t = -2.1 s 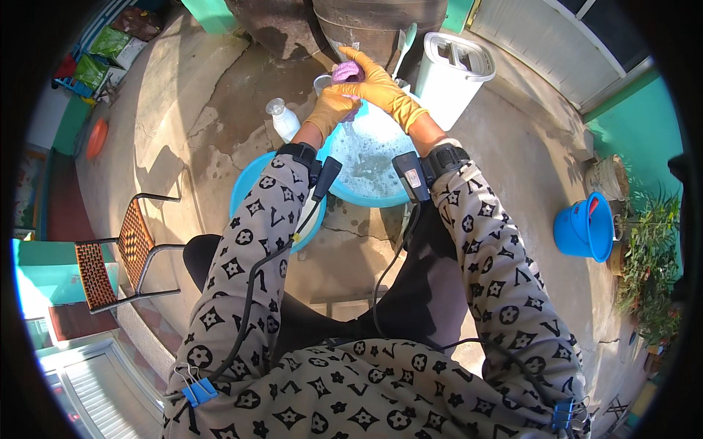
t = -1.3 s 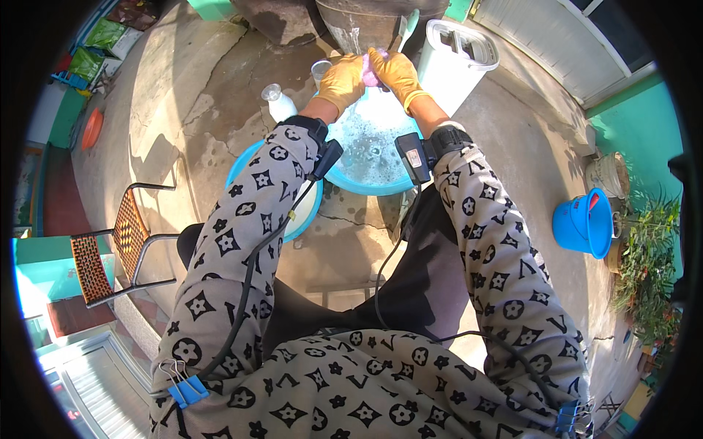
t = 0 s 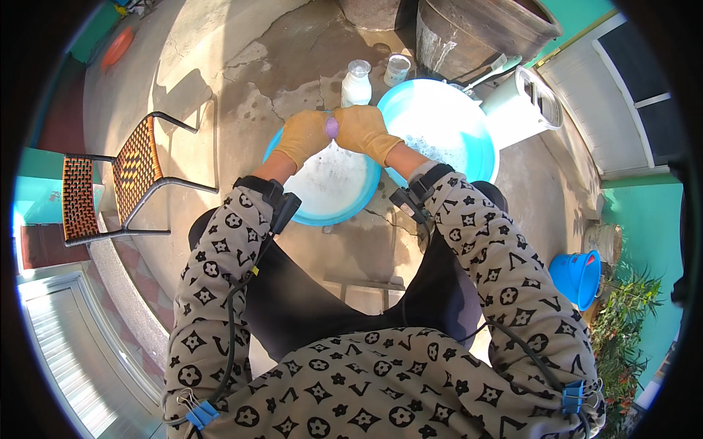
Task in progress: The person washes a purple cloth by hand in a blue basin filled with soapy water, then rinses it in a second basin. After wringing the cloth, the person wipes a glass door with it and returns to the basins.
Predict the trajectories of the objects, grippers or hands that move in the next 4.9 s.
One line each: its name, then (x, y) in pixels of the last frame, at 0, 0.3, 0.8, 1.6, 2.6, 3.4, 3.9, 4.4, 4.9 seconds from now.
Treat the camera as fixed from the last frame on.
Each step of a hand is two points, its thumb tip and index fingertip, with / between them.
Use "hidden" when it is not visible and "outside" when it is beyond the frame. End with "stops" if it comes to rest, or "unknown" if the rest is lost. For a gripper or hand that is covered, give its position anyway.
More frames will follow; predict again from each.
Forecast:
purple cloth: (332, 127) (336, 126) (340, 116) (342, 126) (349, 115) (347, 121) (353, 103) (361, 90) (368, 94)
left hand: (331, 126)/(324, 126) (337, 126)/(329, 128) (335, 123)/(337, 104) (347, 133)/(340, 125) (362, 130)/(354, 127) (343, 120)/(343, 106) (342, 105)/(333, 89) (369, 105)/(350, 89) (361, 94)/(355, 94)
right hand: (339, 129)/(341, 126) (336, 129)/(343, 133) (343, 131)/(343, 106) (352, 130)/(353, 128) (360, 111)/(350, 93) (353, 139)/(359, 139) (347, 121)/(351, 116) (372, 91)/(366, 92) (376, 95)/(365, 84)

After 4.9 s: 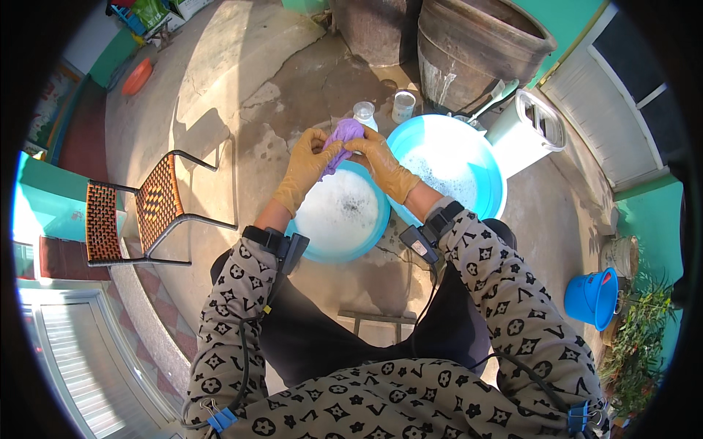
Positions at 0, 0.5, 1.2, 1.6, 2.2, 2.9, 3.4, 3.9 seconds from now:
purple cloth: (343, 140) (351, 151) (355, 152) (343, 150) (343, 147) (345, 141) (345, 144) (371, 126)
left hand: (336, 142)/(332, 142) (340, 148)/(334, 148) (348, 149)/(342, 144) (331, 144)/(326, 140) (323, 126)/(333, 130) (314, 130)/(326, 126) (319, 125)/(336, 136) (332, 151)/(329, 148)
right hand: (349, 141)/(340, 130) (360, 148)/(344, 125) (356, 132)/(351, 130) (352, 137)/(345, 127) (369, 110)/(359, 102) (363, 116)/(354, 105) (373, 105)/(368, 102) (385, 90)/(370, 91)

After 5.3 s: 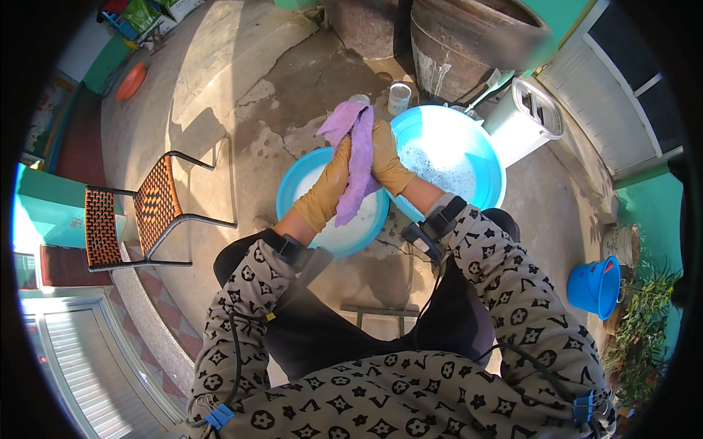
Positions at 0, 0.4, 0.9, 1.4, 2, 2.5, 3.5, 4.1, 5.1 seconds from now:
purple cloth: (355, 151) (377, 120) (352, 163) (366, 163) (374, 148) (320, 168) (314, 170) (304, 170) (303, 168)
left hand: (357, 150)/(373, 140) (289, 111)/(324, 94) (337, 121)/(341, 103) (354, 149)/(352, 120) (353, 139)/(372, 120) (369, 161)/(362, 124) (352, 179)/(347, 146) (352, 167)/(323, 119) (349, 178)/(334, 133)
right hand: (354, 124)/(349, 123) (360, 120)/(348, 100) (323, 158)/(332, 129) (335, 156)/(344, 130) (367, 116)/(352, 117) (340, 150)/(327, 123) (332, 154)/(329, 139) (318, 168)/(312, 125) (327, 174)/(315, 142)

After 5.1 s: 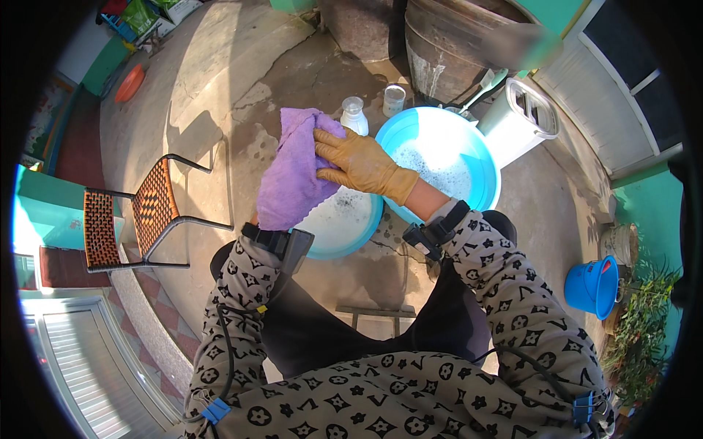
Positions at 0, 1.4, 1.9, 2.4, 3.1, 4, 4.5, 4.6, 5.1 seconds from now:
purple cloth: (297, 169) (359, 140) (354, 154) (355, 147) (317, 155) (348, 140) (337, 159) (345, 163) (388, 125)
left hand: (343, 179)/(328, 134) (329, 144)/(326, 133) (333, 129)/(341, 131) (329, 124)/(338, 120) (278, 112)/(307, 109) (280, 129)/(295, 139) (337, 145)/(354, 137) (341, 145)/(359, 139) (342, 122)/(347, 130)
right hand: (321, 175)/(309, 143) (376, 85)/(364, 91) (373, 87)/(359, 102) (369, 89)/(356, 100) (327, 180)/(326, 167) (343, 119)/(341, 113) (331, 168)/(342, 130) (337, 159)/(347, 132) (388, 107)/(387, 116)

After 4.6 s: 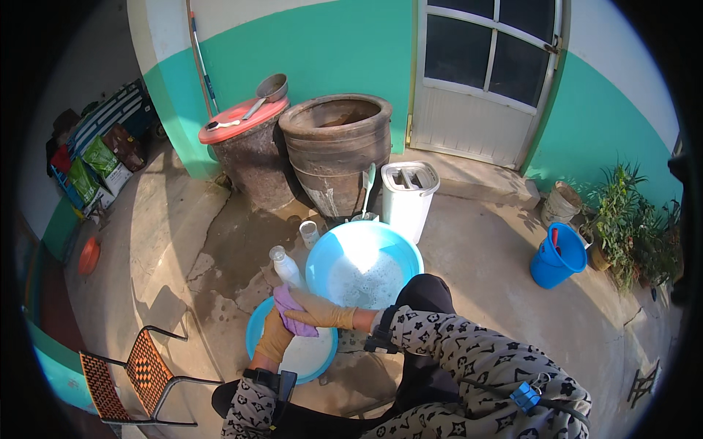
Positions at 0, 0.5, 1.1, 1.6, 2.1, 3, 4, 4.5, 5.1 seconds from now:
purple cloth: (292, 312) (309, 273) (301, 302) (317, 330) (316, 295) (112, 353) hidden hidden hidden
left hand: (283, 299)/(295, 289) (276, 281)/(283, 283) (267, 299)/(271, 298) (274, 300)/(280, 304) (218, 409)/(227, 408) unknown
right hand: (284, 314)/(283, 289) (303, 260)/(306, 265) (292, 275)/(296, 289) (304, 313)/(303, 328) (292, 288)/(300, 301) (105, 371)/(114, 369) unknown

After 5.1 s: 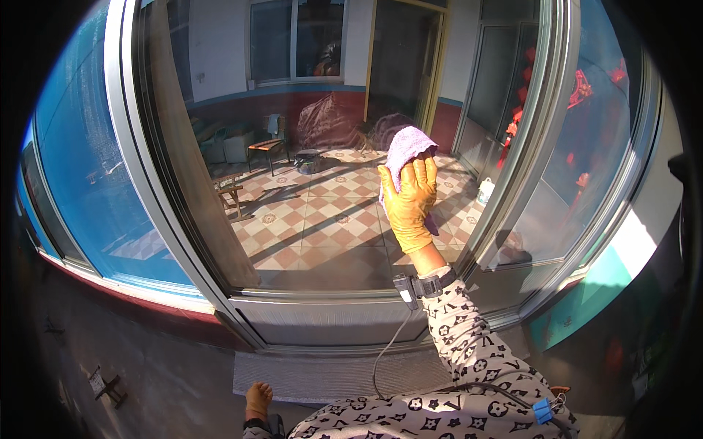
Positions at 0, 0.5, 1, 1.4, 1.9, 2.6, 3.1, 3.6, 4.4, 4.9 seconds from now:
purple cloth: (406, 162) (426, 140) (317, 217) (421, 146) (302, 219) (416, 135) (360, 78) (248, 207) (235, 197) (350, 230)
left hand: (259, 380)/(261, 385) (282, 383)/(280, 386) (282, 390)/(284, 385) (268, 415)/(271, 412) (264, 394)/(273, 389) (260, 400)/(269, 399) (253, 407)/(261, 406) (251, 398)/(260, 397) (254, 398)/(260, 396) (243, 399)/(249, 397)
right hand: (387, 173)/(400, 159) (415, 148)/(422, 129) (333, 235)/(326, 223) (410, 154)/(418, 132) (319, 236)/(312, 224) (402, 143)/(409, 127) (351, 81)/(353, 60) (262, 218)/(254, 207) (245, 214)/(240, 203) (353, 230)/(352, 222)

